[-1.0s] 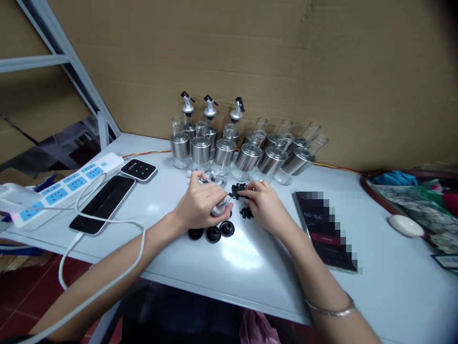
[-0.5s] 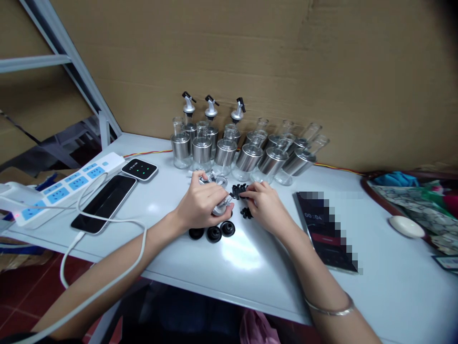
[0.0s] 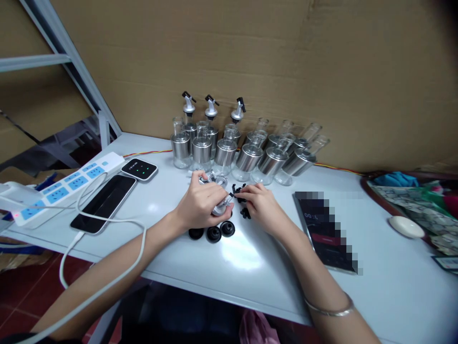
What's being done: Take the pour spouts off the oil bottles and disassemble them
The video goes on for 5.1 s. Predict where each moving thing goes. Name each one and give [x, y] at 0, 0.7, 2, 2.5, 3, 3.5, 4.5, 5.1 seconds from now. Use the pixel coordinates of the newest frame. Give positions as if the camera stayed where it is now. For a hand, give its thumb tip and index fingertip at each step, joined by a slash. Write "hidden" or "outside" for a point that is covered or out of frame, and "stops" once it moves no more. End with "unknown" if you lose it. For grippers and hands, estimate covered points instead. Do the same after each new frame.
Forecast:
silver pour spout body: [222, 205] [222, 205] [226, 198] [224, 190] [226, 194] [227, 198] [226, 199] [216, 194]
black spout lever: [235, 195] [247, 192] [256, 194] [255, 195] hidden hidden hidden hidden
small black spout cap: hidden [231, 194] hidden hidden [234, 192] [233, 196] hidden [243, 193]
left hand: [232, 201]/[222, 205] [232, 202]/[221, 206] [231, 198]/[229, 200] [227, 193]/[229, 191] [230, 197]/[230, 194] [231, 200]/[233, 198] [236, 205]/[235, 190] [231, 193]/[231, 191]
right hand: [248, 200]/[232, 196] [260, 197]/[244, 194] [264, 195]/[254, 194] [264, 196]/[254, 194] [240, 194]/[236, 195] [234, 199]/[230, 201] [233, 194]/[234, 204] [244, 185]/[247, 199]

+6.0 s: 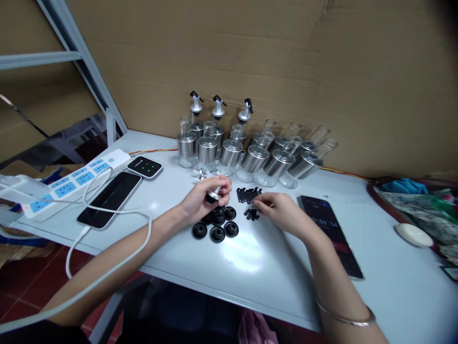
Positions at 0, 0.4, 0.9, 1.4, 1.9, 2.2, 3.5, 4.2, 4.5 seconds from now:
silver pour spout body: [214, 194] [218, 202] [221, 204] [220, 197] [218, 196] [220, 196] [223, 197] [233, 199] [239, 201]
left hand: [228, 183]/[225, 189] [234, 197]/[230, 199] [240, 201]/[237, 202] [241, 201]/[239, 202] [241, 198]/[235, 197] [239, 197]/[235, 197] [241, 199]/[242, 199] [245, 203]/[244, 198] [247, 206]/[249, 200]
right hand: [254, 201]/[252, 208] [244, 200]/[235, 196] [243, 200]/[238, 196] [244, 200]/[242, 204] [261, 196]/[261, 200] [245, 193]/[241, 196] [245, 197]/[240, 201] [248, 196]/[244, 198] [249, 195]/[246, 196]

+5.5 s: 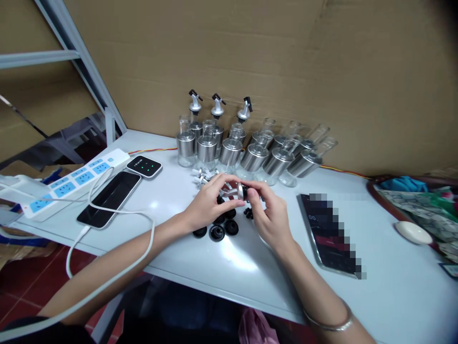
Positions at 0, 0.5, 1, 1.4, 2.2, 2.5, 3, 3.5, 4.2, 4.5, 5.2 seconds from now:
silver pour spout body: [236, 192] [238, 201] [244, 203] [237, 198] [231, 198] [226, 196] [237, 196] [231, 191] [231, 193] [225, 191] [208, 180]
black round spout stopper: [245, 193] [244, 201] [251, 205] [241, 200] [240, 201] [237, 200] [244, 199] [241, 196] [241, 196] [238, 194] [242, 233]
left hand: [244, 201]/[241, 183] [247, 210]/[245, 195] [253, 215]/[253, 195] [244, 213]/[239, 189] [242, 204]/[235, 198] [240, 206]/[235, 198] [244, 213]/[240, 193] [239, 203]/[235, 194] [237, 205]/[238, 189] [229, 195]/[227, 186] [212, 189]/[215, 173]
right hand: [248, 191]/[240, 184] [245, 192]/[245, 201] [249, 191]/[255, 213] [242, 185]/[243, 210] [240, 198]/[239, 207] [238, 205]/[236, 204] [243, 191]/[246, 197] [239, 202]/[242, 204] [240, 193]/[239, 197] [241, 200]/[243, 200] [236, 237]/[241, 237]

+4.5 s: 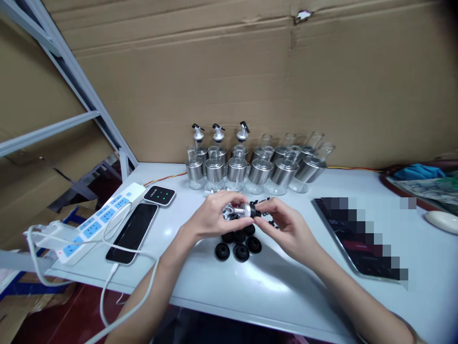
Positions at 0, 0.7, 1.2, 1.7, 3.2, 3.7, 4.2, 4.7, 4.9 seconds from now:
silver pour spout body: [243, 210] [222, 200] hidden hidden hidden hidden hidden hidden hidden
black round spout stopper: [254, 210] [266, 250] [261, 256] stops
glass oil bottle with steel sleeve: [240, 156] [240, 156] [240, 156] [240, 156] [240, 156] [240, 156] [240, 156] [239, 156] [236, 144]
silver pour spout with black stopper: [243, 134] [243, 134] [243, 134] [243, 134] [243, 134] [243, 134] [243, 134] [241, 133] [245, 111]
black spout lever: [246, 126] [246, 126] [246, 126] [246, 126] [246, 126] [246, 126] [246, 126] [244, 126] [248, 102]
left hand: [247, 214]/[243, 205] [228, 208]/[227, 192] [226, 190]/[224, 179] [217, 189]/[221, 186] [200, 185]/[193, 164] [201, 185]/[197, 165] [202, 186]/[197, 166] [205, 184]/[205, 170] [204, 182]/[202, 167]
right hand: [260, 216]/[262, 216] [262, 255]/[267, 255] [260, 256]/[259, 246] [250, 151]/[261, 130] [203, 166]/[199, 149] [226, 163]/[224, 149] [273, 137]/[271, 135] [237, 140]/[247, 140] [240, 118]/[248, 120]

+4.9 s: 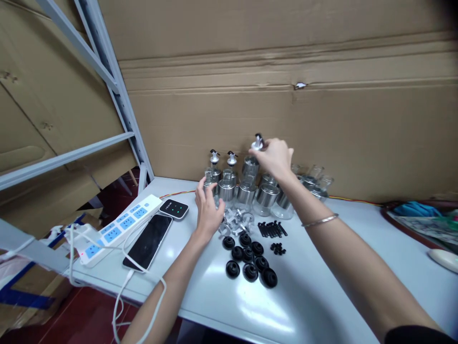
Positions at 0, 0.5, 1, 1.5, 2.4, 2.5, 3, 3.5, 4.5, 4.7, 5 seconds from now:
glass oil bottle with steel sleeve: [250, 169] [300, 203] [327, 219] [349, 232] [258, 190] [255, 185] [254, 181] [252, 184] [253, 177] stops
silver pour spout with black stopper: [258, 144] [315, 151] [261, 220] [256, 222] [216, 191] [219, 193] [226, 193] [226, 193] [256, 222] [264, 223] [274, 224]
black spout lever: [260, 138] [321, 133] hidden hidden hidden hidden hidden hidden hidden hidden [280, 215]
left hand: [219, 200]/[218, 186] [231, 203]/[224, 185] [267, 239]/[267, 209] [256, 228]/[256, 212] [223, 197]/[211, 198] [226, 199]/[214, 198] [229, 198]/[224, 192] [228, 199]/[224, 193] [253, 227]/[259, 218] [256, 231]/[269, 224] [261, 232]/[283, 231]
right hand: [253, 149]/[259, 151] [322, 150]/[304, 155] [258, 228]/[258, 231] [249, 230]/[259, 227] [253, 174]/[257, 167] [253, 178]/[260, 163] [262, 172]/[272, 154] [252, 179]/[257, 166] [259, 218]/[253, 214] [272, 225]/[266, 219] [282, 232]/[272, 208]

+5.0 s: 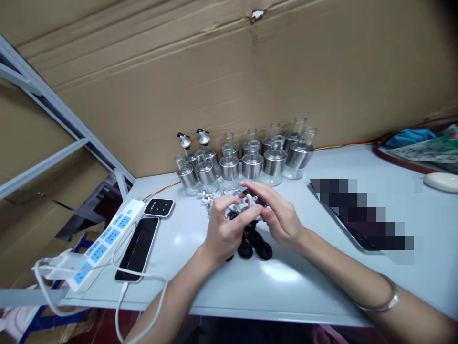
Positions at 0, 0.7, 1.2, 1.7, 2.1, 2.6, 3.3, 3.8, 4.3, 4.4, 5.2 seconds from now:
silver pour spout with black stopper: [247, 204] [253, 212] [242, 204] [240, 205] [241, 208] [239, 210] [243, 215] [238, 212] stops
black spout lever: [250, 193] [257, 199] [249, 194] [244, 195] [241, 198] [239, 200] [254, 191] [279, 194] [276, 196] [276, 196] [273, 200]
left hand: [241, 213]/[262, 206] [244, 220]/[256, 205] [247, 213]/[247, 194] [244, 214]/[244, 190] [246, 211]/[242, 209] [245, 212]/[240, 217] [250, 214]/[242, 219] [243, 208]/[237, 216] stops
right hand: [261, 209]/[245, 184] [254, 207]/[245, 196] [247, 206]/[243, 188] [241, 214]/[239, 192] [240, 215]/[238, 197] [240, 215]/[232, 196] [259, 189]/[257, 192] [287, 195]/[283, 195] [285, 196]/[273, 197] [285, 195]/[272, 196] [284, 197]/[271, 202]

